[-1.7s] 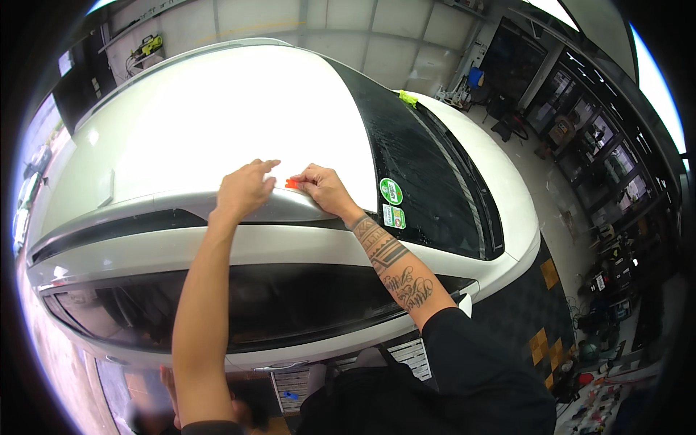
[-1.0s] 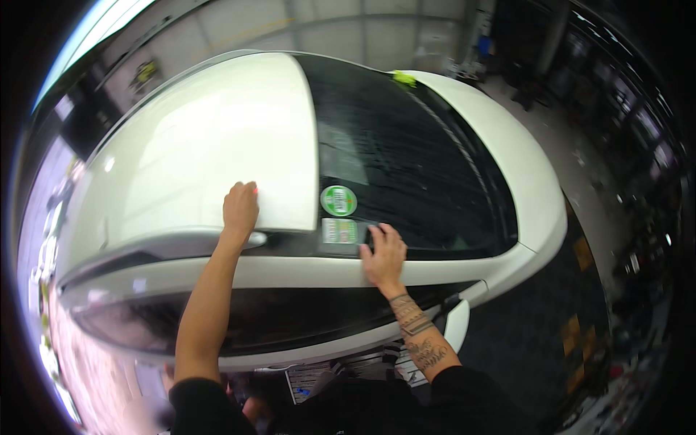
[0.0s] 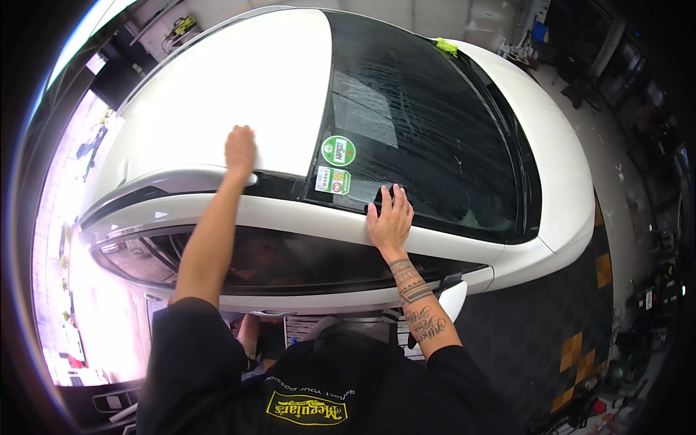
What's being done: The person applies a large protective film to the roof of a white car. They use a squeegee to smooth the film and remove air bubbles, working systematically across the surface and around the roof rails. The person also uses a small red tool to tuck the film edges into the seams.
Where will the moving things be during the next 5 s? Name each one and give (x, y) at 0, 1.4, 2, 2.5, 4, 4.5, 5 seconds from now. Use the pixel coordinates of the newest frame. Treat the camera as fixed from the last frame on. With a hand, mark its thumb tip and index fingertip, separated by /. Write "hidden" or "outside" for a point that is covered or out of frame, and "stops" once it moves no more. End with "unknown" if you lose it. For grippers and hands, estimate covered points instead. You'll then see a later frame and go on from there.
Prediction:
small red-orange tool: (252, 133) (317, 140) (309, 117) (297, 98) (262, 70) (341, 115) (264, 63)
left hand: (265, 136)/(265, 140) (283, 104)/(282, 107) (291, 110)/(289, 113) (286, 92)/(284, 95) (276, 74)/(275, 76) (319, 95)/(322, 95) (274, 65)/(273, 69)
right hand: (375, 207)/(389, 189) (338, 227)/(360, 193) (341, 223)/(362, 194) (339, 225)/(360, 195) (341, 228)/(360, 200) (346, 225)/(367, 198) unknown

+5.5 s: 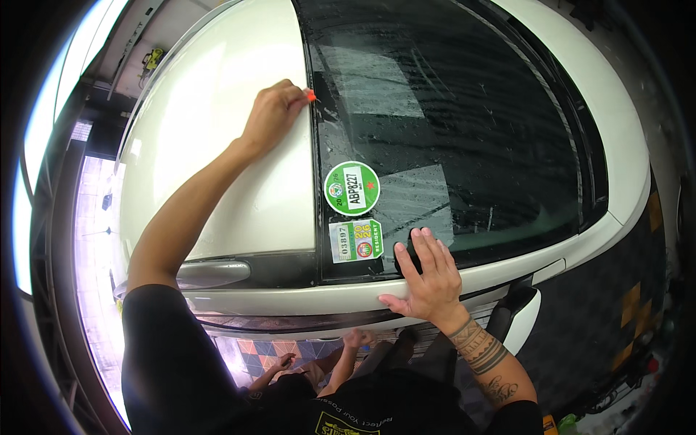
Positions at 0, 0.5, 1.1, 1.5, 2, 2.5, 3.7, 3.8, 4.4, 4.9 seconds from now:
small red-orange tool: (311, 97) (208, 77) (310, 82) (262, 63) (181, 78) (259, 32) (263, 28) (265, 29) hidden hidden
left hand: (274, 88)/(276, 87) (221, 80)/(225, 83) (278, 75)/(281, 75) (244, 65)/(246, 65) (190, 70)/(190, 74) (222, 42)/(217, 44) (246, 30)/(242, 33) (247, 31)/(241, 33) (200, 50)/(202, 54) (200, 56)/(199, 59)
right hand: (380, 298)/(397, 248) (377, 305)/(393, 252) (380, 305)/(399, 253) (380, 310)/(399, 256) (380, 317)/(397, 265) (385, 319)/(402, 266) (387, 310)/(405, 260) stops

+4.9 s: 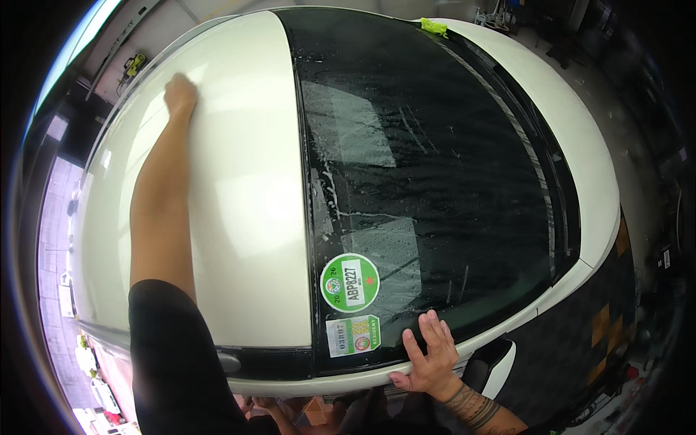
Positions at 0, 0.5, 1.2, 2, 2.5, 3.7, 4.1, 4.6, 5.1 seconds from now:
left hand: (203, 73)/(201, 76) (228, 68)/(227, 71) (204, 83)/(200, 87) (285, 98)/(281, 97) (329, 403)/(330, 402) (168, 282)/(166, 272) (144, 298)/(142, 279) (154, 293)/(158, 268) (151, 301)/(150, 282)
right hand: (388, 375)/(404, 331) (388, 373)/(404, 330) (389, 374)/(402, 332) (391, 369)/(402, 328) (392, 366)/(406, 321) (402, 362)/(404, 341) (400, 373)/(385, 370) (409, 365)/(393, 365) (424, 361)/(410, 361)

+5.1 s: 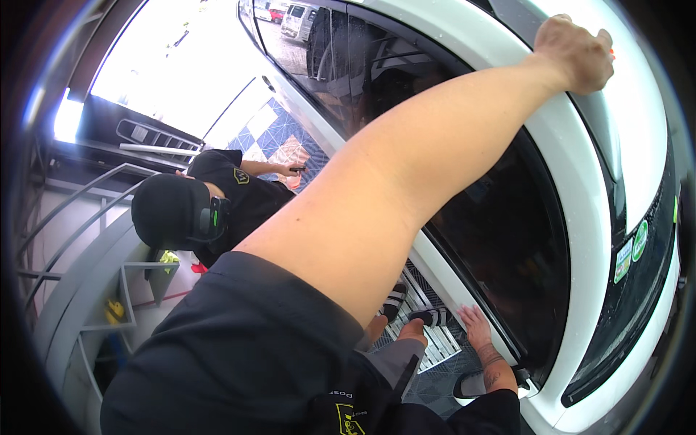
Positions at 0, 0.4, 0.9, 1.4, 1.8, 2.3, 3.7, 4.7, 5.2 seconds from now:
small red-orange tool: (611, 52) (602, 67) (624, 187) (629, 191) (661, 132) (650, 133) (642, 102) (636, 86) (638, 98)
left hand: (600, 62)/(591, 52) (602, 66)/(587, 61) (616, 185)/(614, 177) (585, 82)/(573, 71) (578, 60)/(550, 42) (561, 49)/(527, 32) (561, 55)/(533, 35) stops
right hand: (467, 325)/(461, 311) (470, 308)/(469, 297) (625, 194)/(627, 182) (631, 202)/(633, 195) (665, 137)/(663, 133) (655, 142)/(654, 132) (646, 112)/(643, 107) (647, 97)/(643, 91) (644, 103)/(640, 94)

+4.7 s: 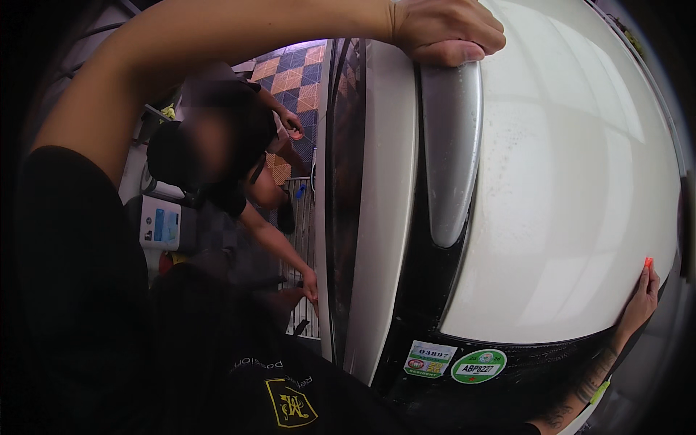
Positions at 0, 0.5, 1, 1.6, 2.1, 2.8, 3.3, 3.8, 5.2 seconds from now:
small red-orange tool: (648, 263) (639, 272) (614, 314) (659, 285) (660, 292) (648, 246) (638, 255) (646, 244) (664, 276)
left hand: (483, 60)/(473, 41) (484, 64)/(472, 45) (489, 65)/(474, 46) (492, 59)/(475, 39) (506, 67)/(489, 46) (488, 66)/(473, 48) (487, 72)/(469, 50) (487, 63)/(471, 45) outside
right hand: (650, 283)/(651, 276) (641, 282)/(644, 273) (627, 312)/(631, 302) (656, 296)/(658, 292) (659, 312)/(659, 307) (648, 266)/(649, 259) (644, 260)/(644, 253) (646, 252)/(646, 246) (660, 274)/(658, 271)

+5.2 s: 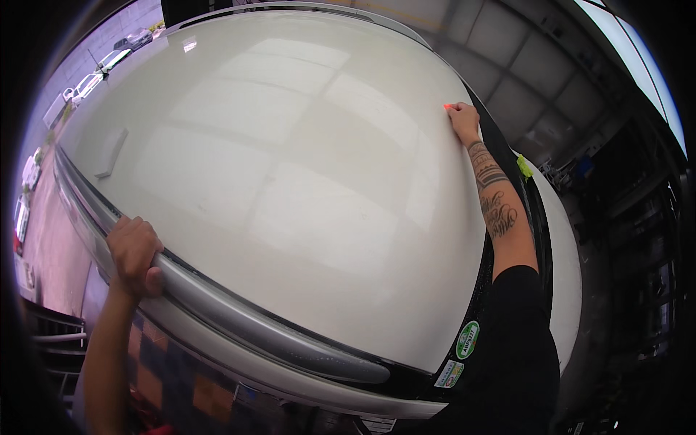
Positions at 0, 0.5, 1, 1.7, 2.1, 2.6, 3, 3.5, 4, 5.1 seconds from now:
small red-orange tool: (448, 108) (469, 112) (497, 119) (233, 159) (364, 63) (300, 97) (310, 145) (303, 191) (321, 164) hidden
left hand: (160, 262)/(150, 250) (165, 256)/(157, 246) (177, 239)/(171, 228) (146, 252)/(139, 242) (148, 253)/(142, 245) (146, 247)/(136, 240) (162, 233)/(150, 233) (149, 211)/(145, 210) (136, 207)/(133, 194) (144, 185)/(148, 181)
right hand: (445, 112)/(440, 113) (455, 107)/(453, 110) (492, 112)/(492, 115) (313, 99)/(313, 97) (366, 63)/(365, 63) (301, 100)/(299, 99) (313, 149)/(314, 146) (306, 196)/(304, 191) (308, 179)/(302, 176) (410, 255)/(409, 248)

